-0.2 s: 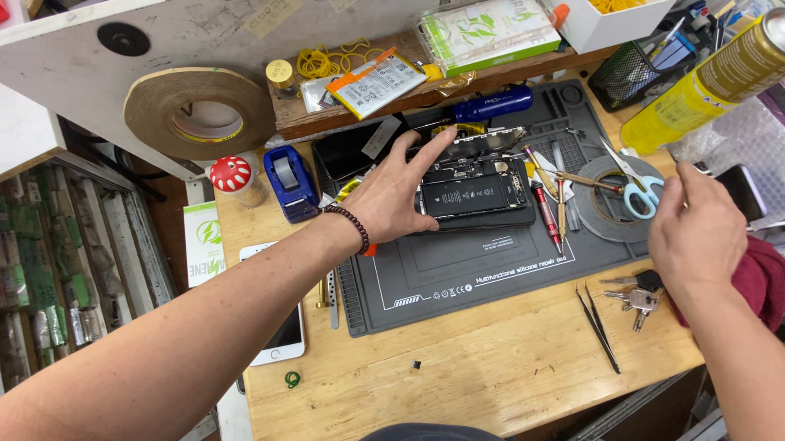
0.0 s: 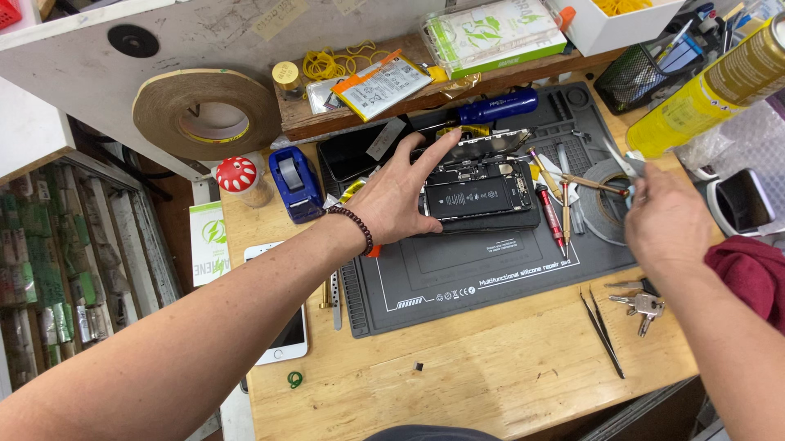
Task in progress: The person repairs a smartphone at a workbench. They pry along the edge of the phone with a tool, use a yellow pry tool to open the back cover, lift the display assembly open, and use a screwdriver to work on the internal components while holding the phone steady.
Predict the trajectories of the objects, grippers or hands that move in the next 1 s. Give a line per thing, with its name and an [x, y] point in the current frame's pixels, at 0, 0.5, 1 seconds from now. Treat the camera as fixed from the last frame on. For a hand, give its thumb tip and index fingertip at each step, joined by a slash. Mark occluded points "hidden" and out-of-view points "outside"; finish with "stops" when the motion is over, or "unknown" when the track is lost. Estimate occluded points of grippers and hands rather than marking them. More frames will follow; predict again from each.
right hand: [640, 180]/[646, 169] [639, 174]/[647, 170] [660, 171]/[667, 170]

